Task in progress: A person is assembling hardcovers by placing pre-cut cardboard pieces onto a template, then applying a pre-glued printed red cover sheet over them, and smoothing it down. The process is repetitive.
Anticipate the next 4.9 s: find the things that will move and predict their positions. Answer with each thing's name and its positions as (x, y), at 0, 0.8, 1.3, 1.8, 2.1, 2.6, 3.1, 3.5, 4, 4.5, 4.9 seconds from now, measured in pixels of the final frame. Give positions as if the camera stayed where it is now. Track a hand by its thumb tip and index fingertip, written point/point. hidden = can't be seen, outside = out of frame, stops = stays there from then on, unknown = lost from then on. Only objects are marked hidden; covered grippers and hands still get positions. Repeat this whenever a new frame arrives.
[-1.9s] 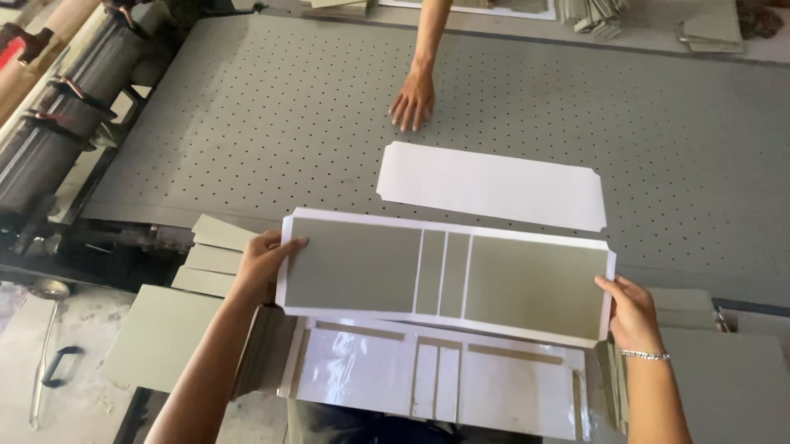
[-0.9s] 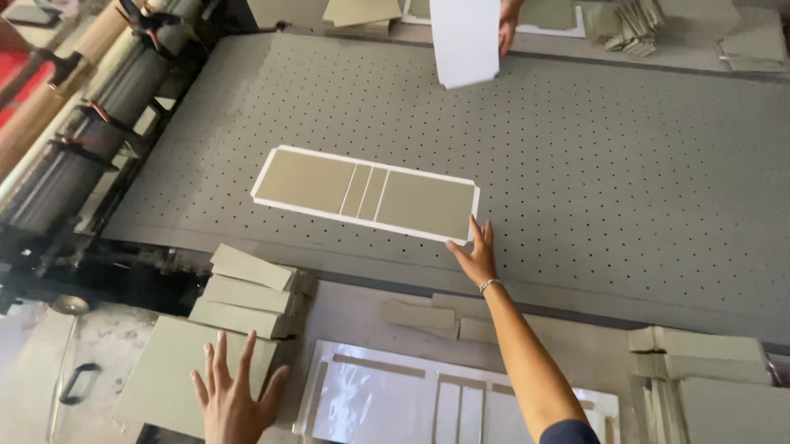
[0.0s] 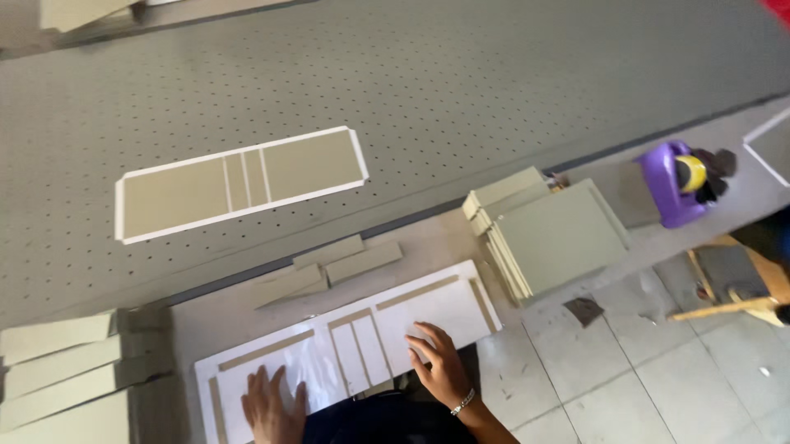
large grey cardboard panel: (562, 234) (560, 244) (438, 351) (440, 340) (438, 331) (440, 329) (445, 324) (439, 328) (434, 328) (434, 331) (427, 333)
large grey cardboard panel: (68, 423) (68, 423) (68, 423) (68, 423) (68, 423) (68, 423) outside (223, 421) (272, 403) (274, 399) (269, 396)
narrow cardboard spine strip: (288, 285) (288, 285) (288, 285) (288, 285) (288, 285) (288, 285) (288, 285) (288, 285) (288, 285) (288, 285) (302, 275)
left hand: (302, 384)/(279, 369) (302, 382)/(279, 368) (303, 381)/(281, 370) (306, 387)/(283, 370) (308, 387)/(286, 370) (206, 423)/(190, 408) outside outside/(284, 415) (317, 427)/(327, 401) (337, 435)/(330, 394) (286, 293)/(281, 267)
right hand: (410, 350)/(405, 338) (575, 297)/(553, 264) (447, 380)/(420, 378) (445, 374)/(420, 361) (440, 367)/(414, 353) (416, 379)/(413, 350) (416, 367)/(421, 351) (411, 371)/(415, 355) (412, 366)/(412, 351) (405, 360)/(410, 345) (377, 268)/(365, 241)

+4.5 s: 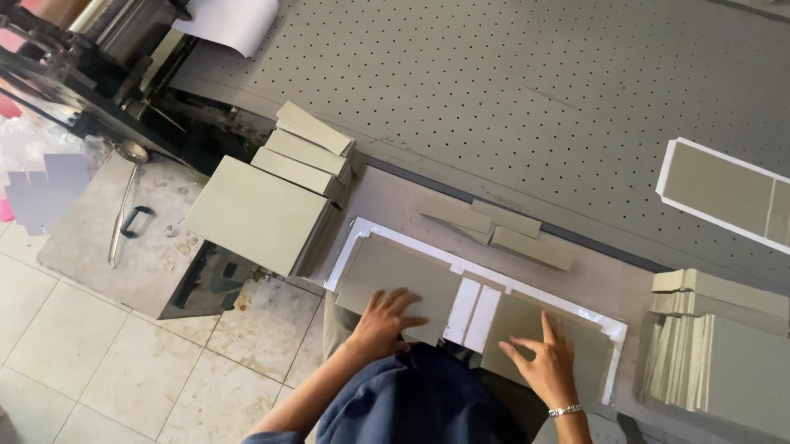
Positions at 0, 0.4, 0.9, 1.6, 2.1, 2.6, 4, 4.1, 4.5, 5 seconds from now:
red cover sheet with white back: (231, 21) (231, 21) (231, 21) (231, 21) (231, 21) (231, 21) (231, 21) (231, 21) (479, 42) (567, 140)
narrow cardboard spine strip: (457, 217) (459, 216) (469, 209) (460, 305) (461, 305) (460, 306) (456, 321) (454, 320) (461, 316) (461, 316)
narrow cardboard spine strip: (531, 248) (516, 240) (522, 245) (480, 314) (481, 314) (482, 315) (477, 325) stops
left hand: (408, 353)/(426, 321) (436, 220)/(447, 197) (440, 229)/(450, 199) (453, 327)/(462, 300) (463, 326)/(464, 295) (461, 324)/(469, 290) (450, 299)/(469, 287) (450, 298)/(466, 291) (464, 279)/(469, 268) (439, 166)/(458, 145)
right hand: (502, 348)/(510, 341) (528, 259)/(536, 230) (525, 274)/(536, 254) (469, 330)/(484, 312) (473, 318)/(494, 294) (477, 315)/(495, 293) (492, 200)/(503, 182) (484, 186)/(496, 160) (504, 176)/(517, 130) (597, 245)/(603, 240)

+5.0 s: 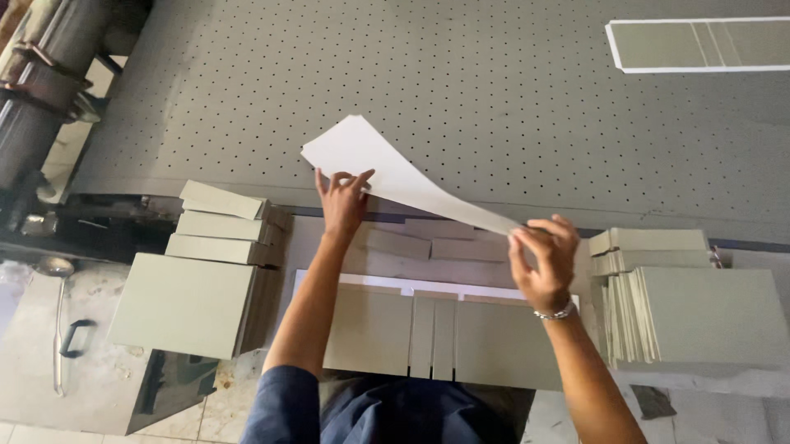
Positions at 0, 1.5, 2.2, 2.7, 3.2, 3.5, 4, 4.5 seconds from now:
red cover sheet with white back: (401, 183) (494, 333) (484, 327) (449, 326) (385, 345) (372, 345) (375, 341) (421, 329)
left hand: (363, 195)/(374, 171) (278, 304)/(293, 294) (287, 304)/(296, 290) (296, 306)/(306, 291) (301, 309)/(314, 286) (303, 305)/(314, 285) stops
right hand: (515, 236)/(516, 233) (570, 324)/(568, 313) (567, 325)/(565, 313) (561, 326)/(561, 320) (567, 326)/(567, 317) (569, 327)/(568, 319) (571, 328)/(568, 320) (341, 334)/(346, 298)

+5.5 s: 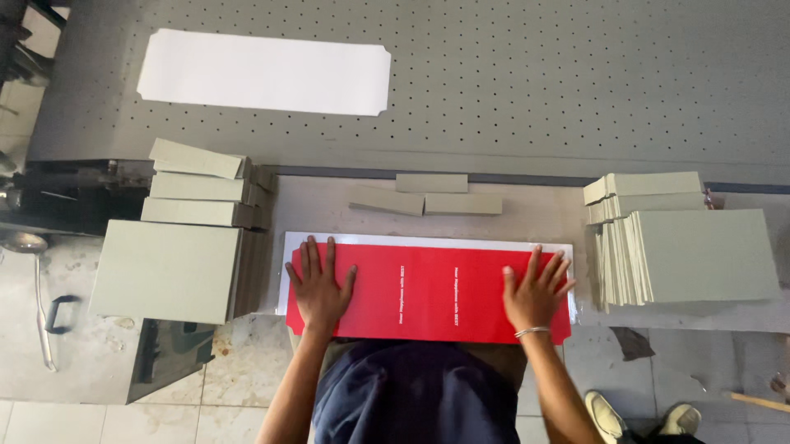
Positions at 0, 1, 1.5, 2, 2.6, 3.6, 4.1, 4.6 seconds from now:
red cover sheet with white back: (428, 294) (435, 305) (434, 313) (429, 265) (417, 164) (302, 69) (585, 112) (585, 112)
left hand: (356, 268)/(331, 239) (424, 344)/(439, 313) (413, 328)/(435, 316) (291, 249)/(288, 241) (277, 126)/(271, 123) (351, 279)/(348, 264) (370, 287)/(366, 270) (374, 293)/(364, 275)
right hand: (508, 269)/(538, 246) (450, 328)/(433, 305) (472, 318)/(443, 303) (579, 266)/(582, 259) (595, 176)/(592, 169) (407, 94)/(431, 62) (430, 195)/(436, 175) (561, 292)/(578, 279)

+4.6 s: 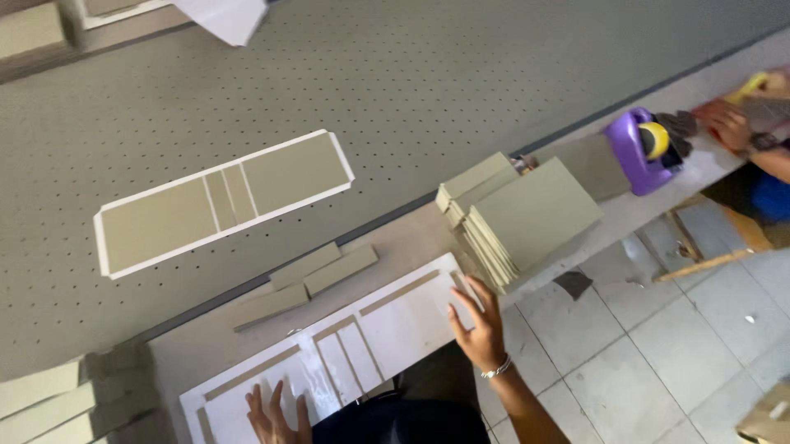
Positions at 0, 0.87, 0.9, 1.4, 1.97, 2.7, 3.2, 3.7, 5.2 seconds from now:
large grey cardboard panel: (537, 213) (438, 322) (443, 333) (424, 330) (422, 330) stops
large grey cardboard panel: outside outside outside outside outside outside (254, 439) (267, 420) (261, 415)
narrow cardboard spine strip: (270, 306) (270, 306) (270, 306) (270, 306) (270, 306) (270, 306) (270, 306) (270, 306) (338, 367)
narrow cardboard spine strip: (341, 268) (341, 268) (341, 268) (341, 268) (341, 268) (341, 268) (341, 268) (341, 268) (367, 349)
left hand: (301, 397)/(281, 386) (294, 408)/(288, 402) (294, 409)/(288, 402) (287, 424)/(283, 413) outside outside (326, 443)/(337, 422) (328, 421)/(333, 397) (359, 390)/(345, 357)
right hand: (449, 305)/(454, 287) (469, 347)/(443, 348) (455, 360)/(431, 359) (425, 366)/(407, 361) (431, 367)/(407, 357) (415, 386)/(406, 352) (411, 385)/(401, 349) (408, 383)/(401, 348) (374, 372)/(369, 344)

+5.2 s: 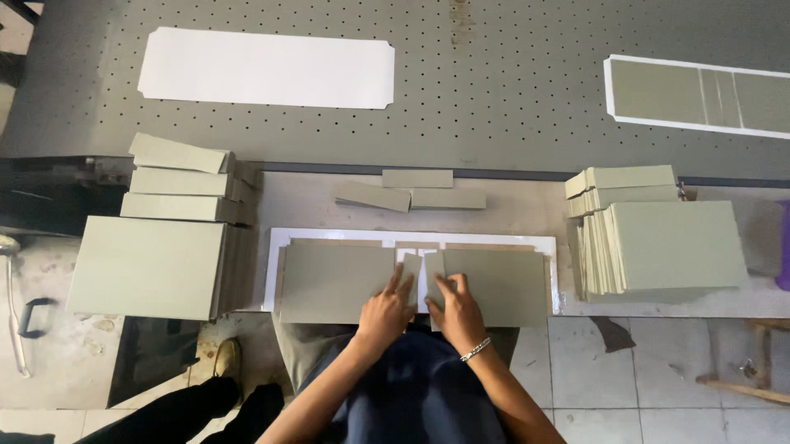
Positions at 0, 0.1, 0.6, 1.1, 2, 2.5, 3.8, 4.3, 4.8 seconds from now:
red cover sheet with white back: (267, 68) (267, 68) (267, 68) (267, 68) (267, 68) (439, 0) (443, 270) (429, 296) (432, 292)
left hand: (414, 311)/(413, 277) (423, 308)/(411, 278) (411, 298)/(408, 272) (408, 295)/(404, 264) (407, 288)/(404, 265) (404, 281)/(404, 257) (258, 239)/(233, 201) (244, 272)/(256, 251) (257, 267)/(261, 248)
right hand: (429, 304)/(435, 279) (424, 307)/(431, 283) (421, 292)/(425, 274) (421, 289)/(431, 256) (500, 141)/(510, 109) (520, 120)/(516, 96) (588, 254)/(587, 237) (542, 273)/(542, 265) (545, 273)/(543, 264)

